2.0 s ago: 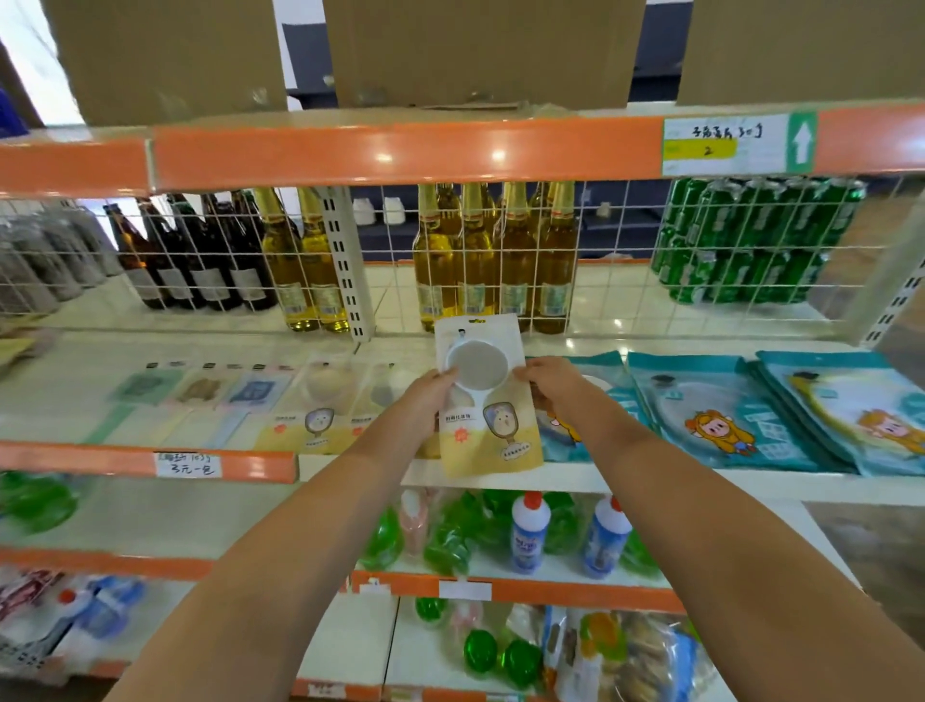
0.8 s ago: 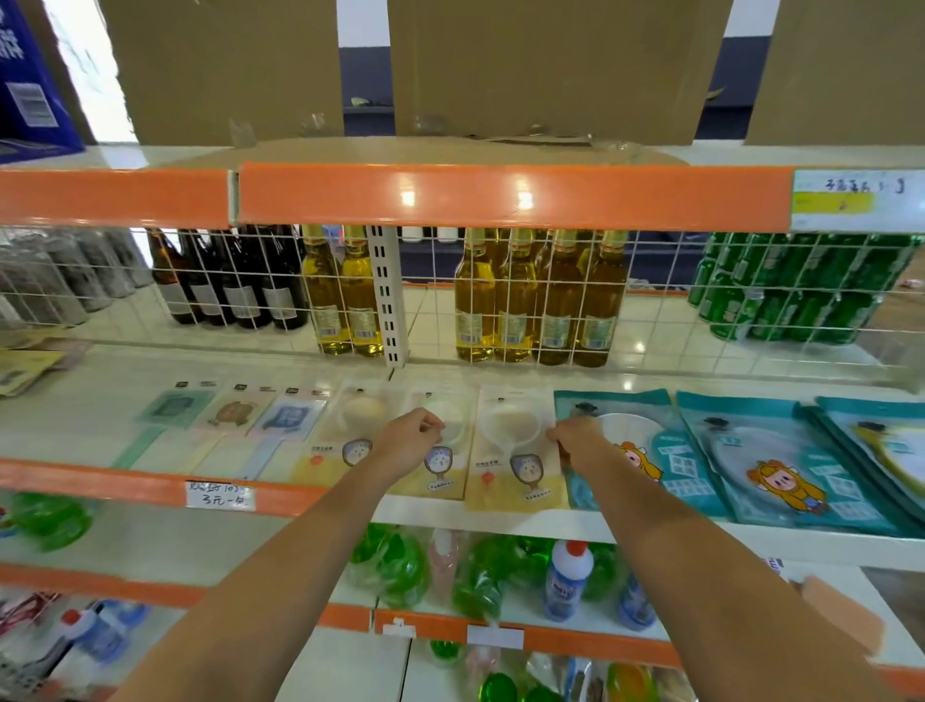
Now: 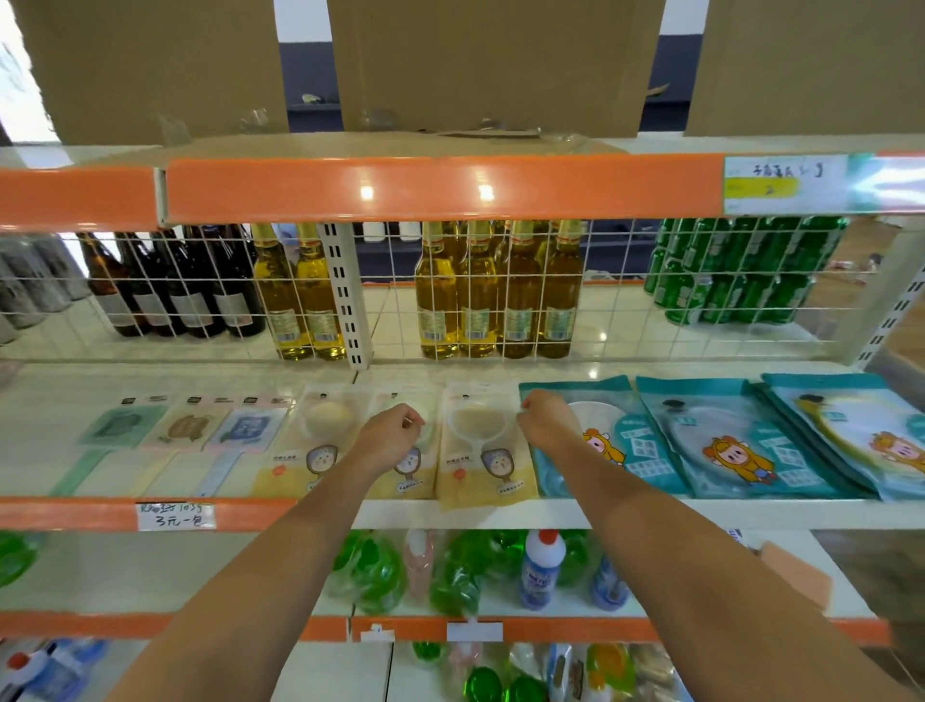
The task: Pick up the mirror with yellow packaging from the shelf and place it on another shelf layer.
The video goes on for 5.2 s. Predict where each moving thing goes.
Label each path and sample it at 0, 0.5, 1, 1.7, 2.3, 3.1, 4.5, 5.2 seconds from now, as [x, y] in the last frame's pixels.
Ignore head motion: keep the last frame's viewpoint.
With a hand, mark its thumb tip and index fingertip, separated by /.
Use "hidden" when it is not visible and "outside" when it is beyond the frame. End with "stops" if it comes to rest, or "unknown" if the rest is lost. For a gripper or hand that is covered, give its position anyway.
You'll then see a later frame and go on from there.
left hand: [415, 418]/[419, 422] [399, 449]/[393, 439] [304, 481]/[290, 460] [124, 509]/[120, 493] [343, 436]/[344, 420] [442, 421]/[429, 426] [294, 476]/[279, 460] outside
right hand: [527, 414]/[527, 405] [466, 436]/[466, 420] [341, 455]/[340, 434] [175, 491]/[182, 467] [411, 419]/[419, 402] [532, 422]/[538, 425] [335, 444]/[332, 428] outside

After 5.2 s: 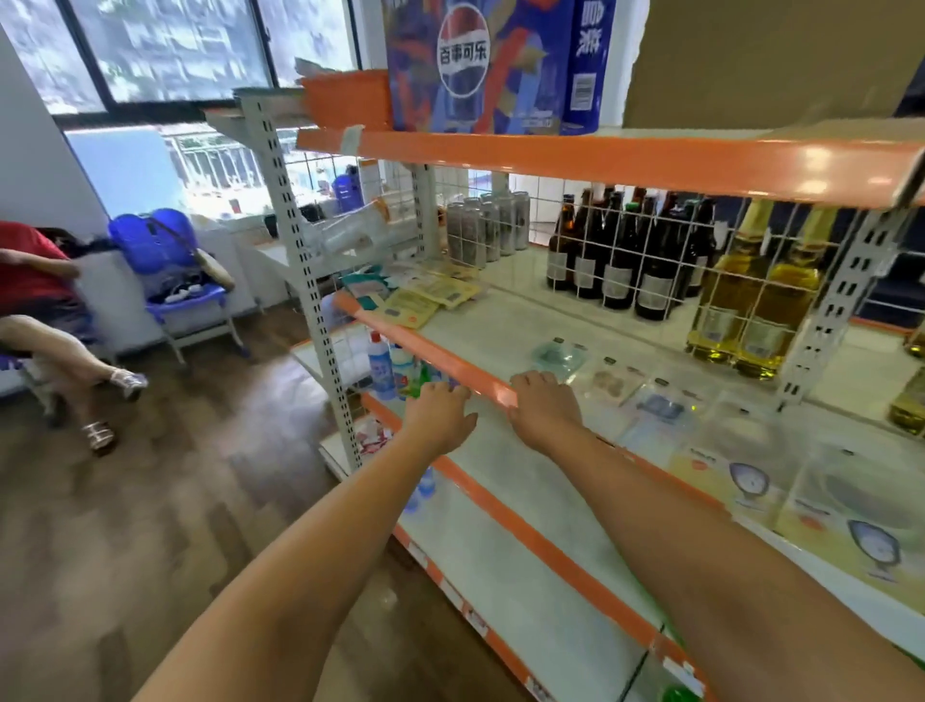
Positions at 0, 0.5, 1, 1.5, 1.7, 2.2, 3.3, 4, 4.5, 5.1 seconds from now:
hand mirror in yellow packaging: [441, 290] [441, 290] [441, 290] [441, 290] [441, 290] [441, 290] [424, 296] [440, 319] [488, 352] [571, 478]
left hand: [474, 412]/[460, 392] [408, 380]/[401, 370] [382, 346]/[374, 340] [373, 314]/[372, 306] [387, 307]/[388, 302] [403, 285]/[404, 285] [397, 282]/[398, 285] [411, 301]/[420, 300] [455, 324]/[468, 323] [543, 408]/[559, 409]
right hand: [514, 398]/[514, 376] [449, 357]/[451, 348] [404, 333]/[407, 324] [407, 309]/[413, 299] [425, 300]/[434, 297] [449, 281]/[460, 276] [420, 291]/[425, 296] [433, 314]/[440, 320] [477, 349]/[486, 352] [552, 469]/[570, 475]

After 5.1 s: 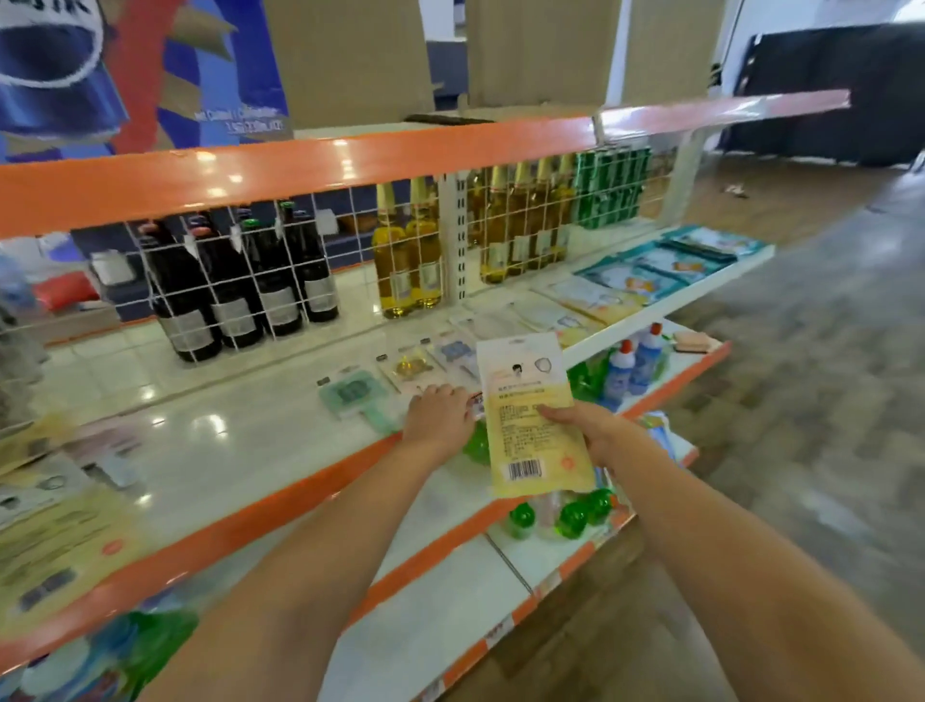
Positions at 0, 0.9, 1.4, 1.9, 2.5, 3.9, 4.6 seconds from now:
hand mirror in yellow packaging: [532, 414] [747, 515] [797, 609] [818, 651] [800, 592] [745, 599] [824, 518]
left hand: [470, 400]/[463, 395] [693, 443]/[692, 447] [752, 528]/[749, 536] [811, 571]/[812, 584] [779, 551]/[785, 546] [724, 545]/[726, 548] [796, 470]/[791, 468]
right hand: [533, 417]/[527, 414] [750, 521]/[740, 514] [796, 613]/[788, 608] [829, 662]/[814, 644] [782, 632]/[844, 642] [796, 661]/[781, 663] outside

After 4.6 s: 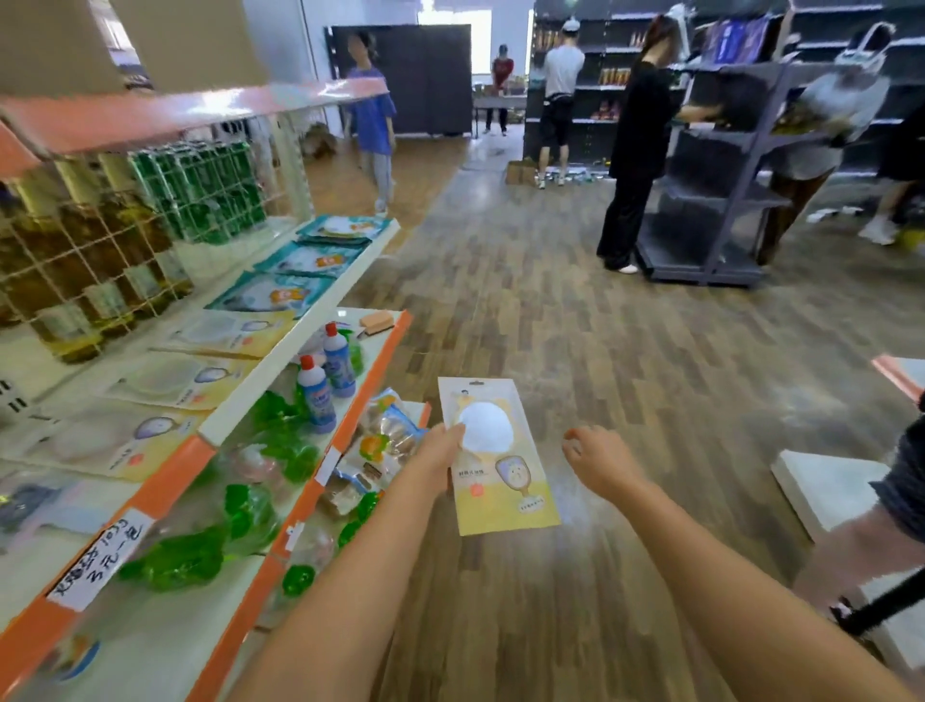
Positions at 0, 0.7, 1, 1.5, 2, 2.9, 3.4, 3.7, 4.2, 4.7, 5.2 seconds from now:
hand mirror in yellow packaging: [496, 454] [417, 380] [391, 340] [337, 322] [301, 299] [192, 342] [178, 347] [184, 337] [199, 353] [191, 353] [191, 353]
left hand: [464, 428]/[463, 424] [380, 369]/[377, 370] [359, 334]/[360, 337] [301, 324]/[299, 330] [258, 313]/[257, 316] [136, 361]/[130, 372] [123, 368]/[113, 385] [124, 367]/[126, 378] [92, 390]/[99, 398] [101, 396]/[110, 402] [108, 394]/[104, 403]
right hand: [568, 439]/[567, 439] [472, 369]/[473, 374] [433, 330]/[436, 340] [377, 307]/[378, 316] [321, 283]/[328, 296] [229, 307]/[225, 310] [165, 337]/[167, 344] [163, 336]/[168, 335] [170, 346]/[183, 348] [179, 344]/[173, 342] [165, 342]/[157, 344]

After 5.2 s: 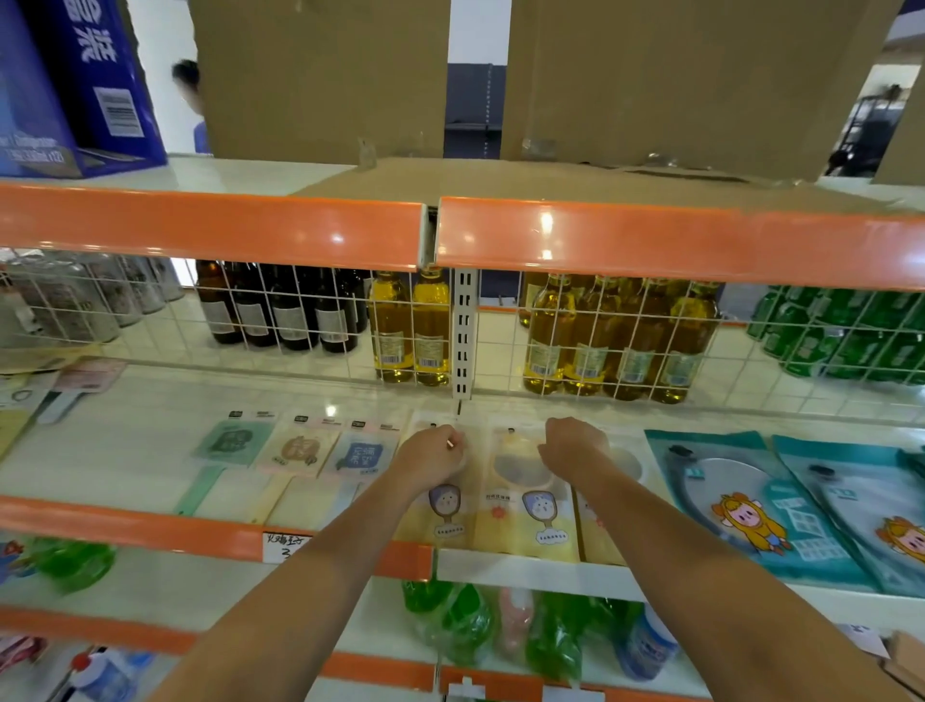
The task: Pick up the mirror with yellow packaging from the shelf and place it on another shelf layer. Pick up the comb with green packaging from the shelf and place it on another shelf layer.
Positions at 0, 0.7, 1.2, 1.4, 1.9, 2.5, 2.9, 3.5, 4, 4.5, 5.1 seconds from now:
left hand: [458, 442]/[459, 442] [347, 477]/[339, 471] [116, 555]/[95, 539] [1, 574]/outside outside outside outside outside outside outside outside
right hand: [553, 437]/[553, 431] [412, 441]/[416, 428] [204, 491]/[218, 473] [102, 513]/[122, 489] outside/[4, 496] outside outside outside outside outside outside

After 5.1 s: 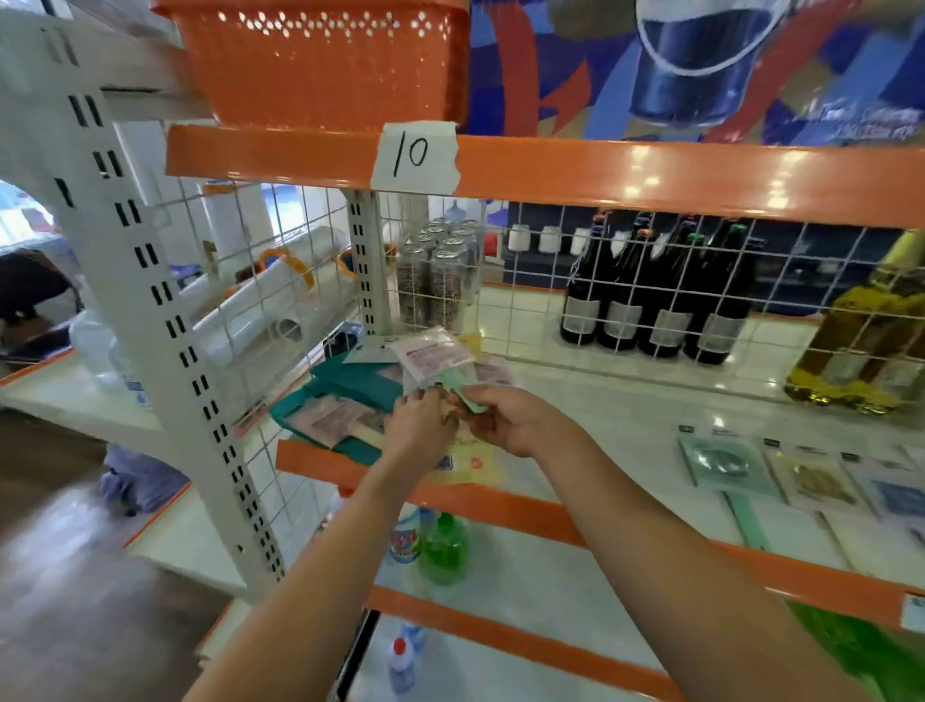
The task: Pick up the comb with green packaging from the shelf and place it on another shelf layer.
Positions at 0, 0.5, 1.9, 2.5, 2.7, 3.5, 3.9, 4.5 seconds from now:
green-handled comb in green packaging: [438, 363] [588, 394] [756, 596] [734, 585] [732, 575] [722, 573] [728, 572] [741, 504]
left hand: [446, 413]/[436, 390] [593, 454]/[583, 437] [688, 607]/[719, 597] [707, 580]/[710, 578] [712, 569]/[719, 570] [705, 560]/[730, 578] [711, 552]/[721, 553] [723, 485]/[732, 484]
right hand: [458, 394]/[453, 393] [609, 450]/[607, 444] outside/[764, 701] outside/[747, 673] [754, 685]/[758, 636] outside/[726, 662] [802, 696]/[767, 662] [872, 547]/[849, 534]

